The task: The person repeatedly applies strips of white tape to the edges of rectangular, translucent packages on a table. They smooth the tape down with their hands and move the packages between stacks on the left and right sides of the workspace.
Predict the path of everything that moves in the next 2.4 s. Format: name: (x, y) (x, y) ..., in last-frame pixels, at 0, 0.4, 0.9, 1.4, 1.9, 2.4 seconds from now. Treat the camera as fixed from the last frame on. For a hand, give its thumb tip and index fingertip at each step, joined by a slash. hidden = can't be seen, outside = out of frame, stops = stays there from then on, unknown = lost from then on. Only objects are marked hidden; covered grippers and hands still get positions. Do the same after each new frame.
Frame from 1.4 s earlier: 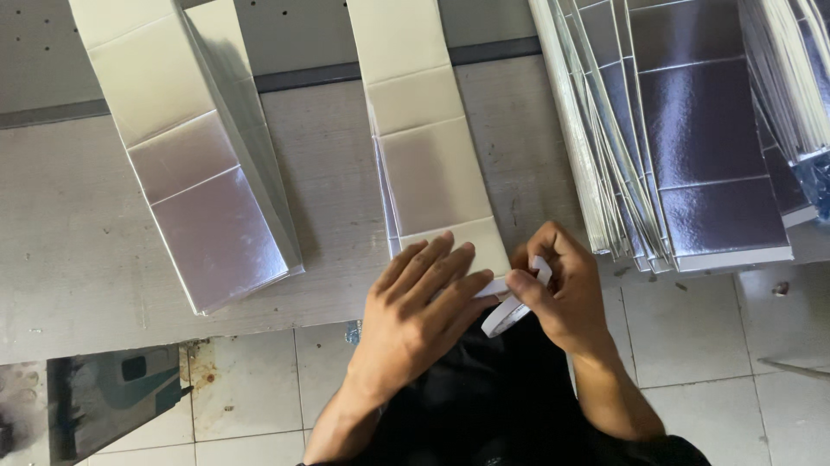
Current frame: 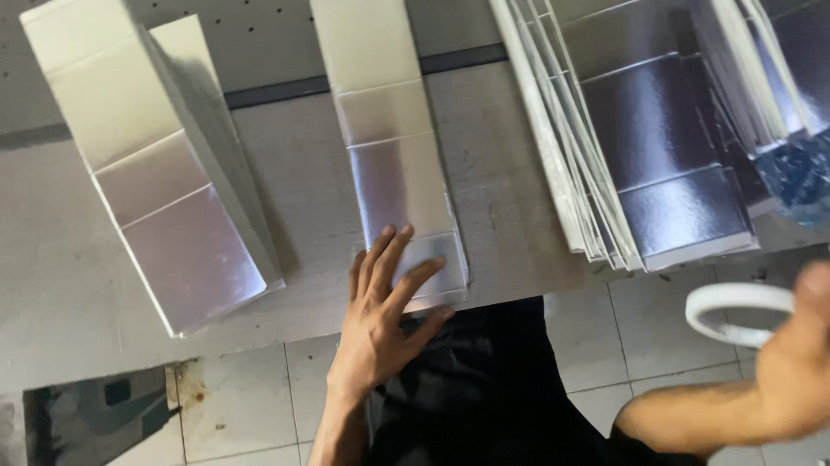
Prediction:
white tape roll: (739, 315) (516, 366) (432, 319) (437, 338) (467, 318) (496, 298)
left hand: (447, 305)/(436, 261) (425, 315)/(406, 269) (396, 313)/(388, 268) (367, 306)/(386, 268) (383, 301)/(386, 272) (384, 299)/(393, 272)
right hand: (791, 234)/(818, 241) (546, 405)/(504, 283) (406, 302)/(420, 312) (401, 289)/(408, 292) (394, 284)/(417, 287) (475, 274)/(487, 288)

